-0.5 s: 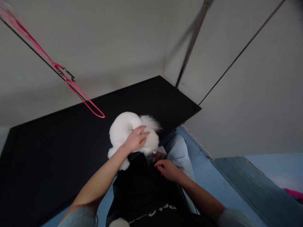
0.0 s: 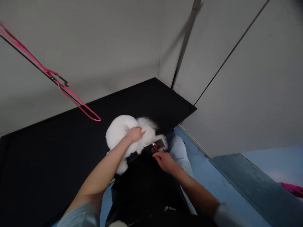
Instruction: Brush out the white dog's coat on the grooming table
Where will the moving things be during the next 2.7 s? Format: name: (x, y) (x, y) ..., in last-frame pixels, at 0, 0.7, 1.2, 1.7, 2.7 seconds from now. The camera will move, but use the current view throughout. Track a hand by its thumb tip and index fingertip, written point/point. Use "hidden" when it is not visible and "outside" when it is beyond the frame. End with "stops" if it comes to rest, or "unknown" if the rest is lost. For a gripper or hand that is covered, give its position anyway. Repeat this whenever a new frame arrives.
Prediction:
slicker brush with red handle: (155, 147) (142, 145) (155, 144) (157, 157) (148, 146)
right hand: (157, 158)/(152, 158) (153, 155)/(150, 158) (159, 155)/(154, 157) (160, 164)/(154, 166) (154, 159)/(149, 160)

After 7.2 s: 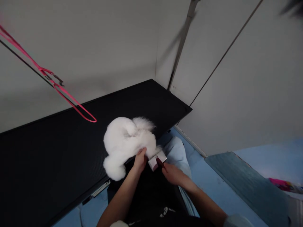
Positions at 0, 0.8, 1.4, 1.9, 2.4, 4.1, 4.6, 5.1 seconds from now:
slicker brush with red handle: (158, 161) (174, 165) (157, 157) (156, 156) (157, 164) (150, 183) (144, 168) (150, 149)
right hand: (164, 167)/(163, 170) (177, 170)/(176, 171) (165, 167)/(163, 170) (157, 171)/(155, 172) (156, 176)/(157, 179) (151, 186)/(152, 187) (151, 174)/(151, 176) (152, 163)/(151, 164)

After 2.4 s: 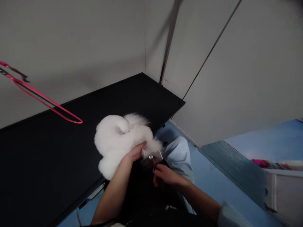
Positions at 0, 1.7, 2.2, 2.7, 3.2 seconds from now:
slicker brush with red handle: (152, 160) (147, 180) (139, 167) (144, 146) (147, 148)
left hand: (145, 141)/(147, 140) (137, 142)/(140, 140) (136, 146)/(140, 143) (136, 144)/(139, 141) (142, 144)/(143, 144)
right hand: (152, 173)/(153, 175) (148, 183)/(148, 184) (146, 172)/(146, 173) (147, 160)/(147, 162) (149, 161)/(148, 162)

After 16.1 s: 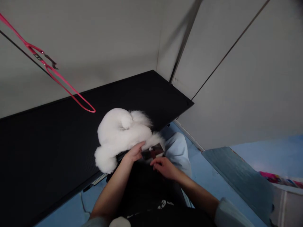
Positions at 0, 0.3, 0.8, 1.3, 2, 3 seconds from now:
slicker brush with red handle: (153, 153) (150, 154) (171, 154) (162, 137) (149, 137) (124, 140)
left hand: (146, 143)/(150, 143) (146, 144)/(151, 144) (142, 141)/(146, 139) (141, 138)/(146, 136) (145, 153)/(144, 155) (121, 133)/(120, 134)
right hand: (155, 170)/(150, 170) (155, 170)/(151, 170) (164, 166)/(164, 161) (172, 135)/(169, 138) (154, 131)/(156, 132) (145, 135)/(146, 136)

